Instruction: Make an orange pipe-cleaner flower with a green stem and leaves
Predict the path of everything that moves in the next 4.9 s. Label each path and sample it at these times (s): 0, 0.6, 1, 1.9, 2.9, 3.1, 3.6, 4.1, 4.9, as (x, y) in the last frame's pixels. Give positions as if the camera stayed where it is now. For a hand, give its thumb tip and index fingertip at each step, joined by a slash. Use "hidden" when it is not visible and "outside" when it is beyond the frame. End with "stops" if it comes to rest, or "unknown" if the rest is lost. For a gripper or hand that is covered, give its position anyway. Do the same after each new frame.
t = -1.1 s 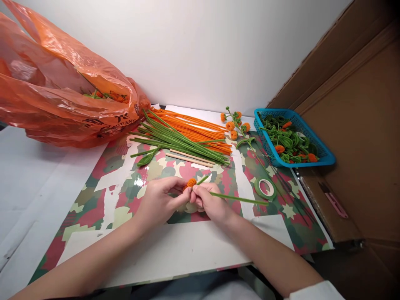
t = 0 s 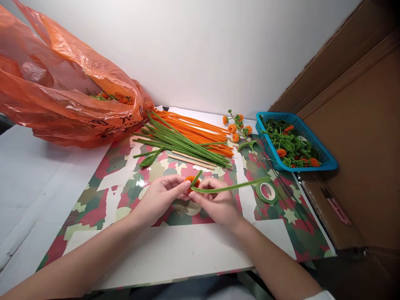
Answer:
orange pipe-cleaner flower with green stem: (192, 182) (192, 186) (192, 187) (190, 191) (193, 193) (196, 196) (193, 191) (192, 187) (191, 186)
left hand: (193, 183)/(192, 189) (198, 188)/(193, 192) (198, 189)/(195, 184) (198, 195)/(191, 190) (200, 192)/(195, 191) (198, 189)/(195, 191) (199, 194)/(194, 186) (199, 193)/(195, 184) (194, 194)/(192, 182)
right hand: (191, 191)/(199, 196) (196, 182)/(196, 189) (196, 184)/(196, 180) (201, 189)/(194, 189) (197, 188)/(195, 186) (197, 187)/(197, 188) (201, 182)/(201, 183) (199, 188)/(209, 184) (197, 188)/(197, 186)

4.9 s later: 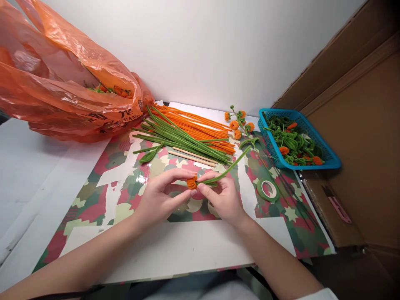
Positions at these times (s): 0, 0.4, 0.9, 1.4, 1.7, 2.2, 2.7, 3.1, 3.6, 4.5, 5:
orange pipe-cleaner flower with green stem: (192, 182) (192, 185) (193, 187) (190, 189) (194, 188) (193, 184) (193, 182) (187, 178) (172, 168) (182, 177) (187, 178)
left hand: (195, 191)/(193, 179) (194, 194)/(194, 184) (195, 186)/(195, 181) (195, 181)/(191, 182) (196, 183)/(190, 185) (197, 184)/(196, 178) (192, 178)/(189, 180) (185, 168)/(180, 171) (171, 158)/(165, 162) (187, 166)/(184, 170) (187, 170)/(184, 180)
right hand: (198, 185)/(198, 183) (200, 186)/(199, 185) (205, 184)/(204, 183) (196, 188)/(196, 189) (202, 185)/(200, 188) (200, 180)/(203, 181) (199, 180)/(203, 181) (201, 180)/(205, 182) (198, 186)/(195, 185) (187, 189)/(183, 200) (191, 185)/(189, 197)

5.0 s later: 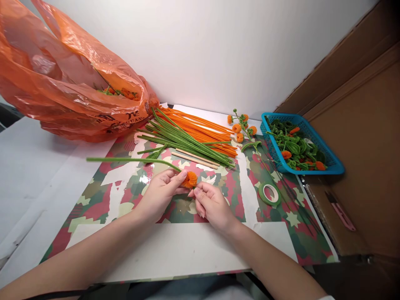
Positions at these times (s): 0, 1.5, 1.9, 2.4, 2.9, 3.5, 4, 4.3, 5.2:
orange pipe-cleaner flower with green stem: (189, 179) (189, 176) (191, 181) (192, 198) (194, 192) (193, 194) (201, 182) (201, 180) (203, 184)
left hand: (190, 171)/(187, 181) (192, 176)/(192, 176) (196, 181)/(193, 184) (203, 191)/(201, 200) (202, 190)/(202, 199) (202, 192)/(203, 199) (197, 183)/(190, 203) (195, 184)/(186, 205) (190, 182)/(179, 202)
right hand: (193, 187)/(191, 198) (194, 187)/(193, 199) (194, 186)/(193, 197) (199, 182)/(195, 182) (205, 177)/(208, 178) (200, 183)/(200, 187) (211, 172)/(213, 174) (216, 170)/(217, 172) (208, 177)/(205, 178)

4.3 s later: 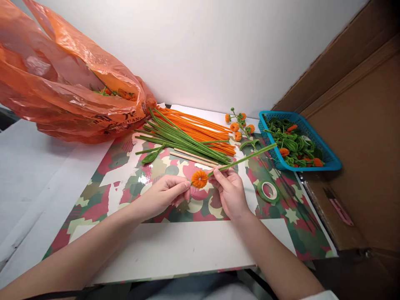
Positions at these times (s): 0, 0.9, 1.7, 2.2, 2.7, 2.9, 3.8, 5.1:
orange pipe-cleaner flower with green stem: (199, 179) (201, 182) (200, 180) (203, 186) (200, 191) (197, 195) (198, 191) (191, 179)
left hand: (193, 182)/(185, 204) (188, 181)/(177, 201) (188, 186)/(176, 205) (191, 192)/(189, 209) (188, 175)/(202, 191) (204, 198)/(200, 199) (204, 197)/(198, 205) (174, 169)/(173, 155)
right hand: (214, 168)/(215, 171) (206, 175)/(203, 177) (216, 166)/(214, 184) (219, 166)/(210, 178) (215, 170)/(207, 180) (210, 173)/(201, 184) (211, 169)/(204, 180) (211, 185)/(205, 182)

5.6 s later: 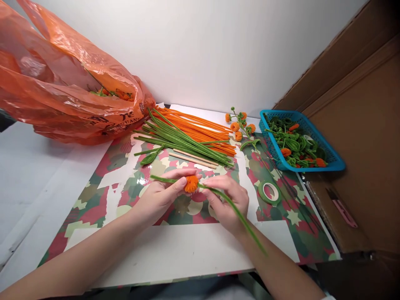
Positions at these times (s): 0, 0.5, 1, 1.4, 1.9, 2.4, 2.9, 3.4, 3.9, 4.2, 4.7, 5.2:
orange pipe-cleaner flower with green stem: (191, 184) (196, 181) (196, 184) (196, 185) (195, 186) (196, 185) (198, 183) (196, 184) (199, 183) (194, 195) (190, 195) (191, 191)
left hand: (187, 178)/(194, 172) (189, 179)/(191, 184) (194, 184)/(196, 185) (195, 187)/(193, 190) (194, 182)/(196, 184) (193, 182)/(196, 189) (191, 182)/(190, 186) (190, 178)/(189, 189) (193, 181)/(193, 192) (191, 185)/(191, 196) (192, 178)/(193, 189) (199, 190)/(201, 198)
right hand: (205, 190)/(203, 187) (205, 180)/(204, 180) (202, 180)/(203, 183) (201, 182)/(203, 183) (200, 181)/(202, 184) (204, 181)/(204, 182) (207, 178)/(206, 182) (207, 178)/(205, 184) (209, 179)/(210, 181) (205, 187)/(207, 187) (196, 193)/(201, 192) (195, 189)/(199, 191)

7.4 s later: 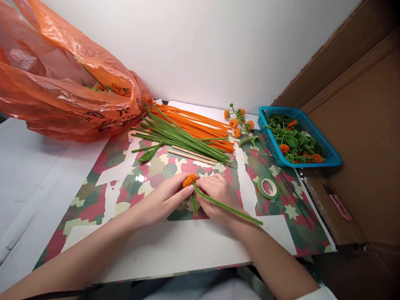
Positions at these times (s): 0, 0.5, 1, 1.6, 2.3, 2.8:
left hand: (194, 185)/(193, 194) (193, 183)/(198, 172) (197, 182)/(198, 183) (198, 185)/(201, 184) (199, 183)/(196, 189) (198, 184)/(196, 188)
right hand: (196, 189)/(199, 197) (199, 186)/(197, 198) (195, 191)/(199, 203) (207, 183)/(193, 182) (199, 186)/(201, 194) (198, 185)/(197, 196)

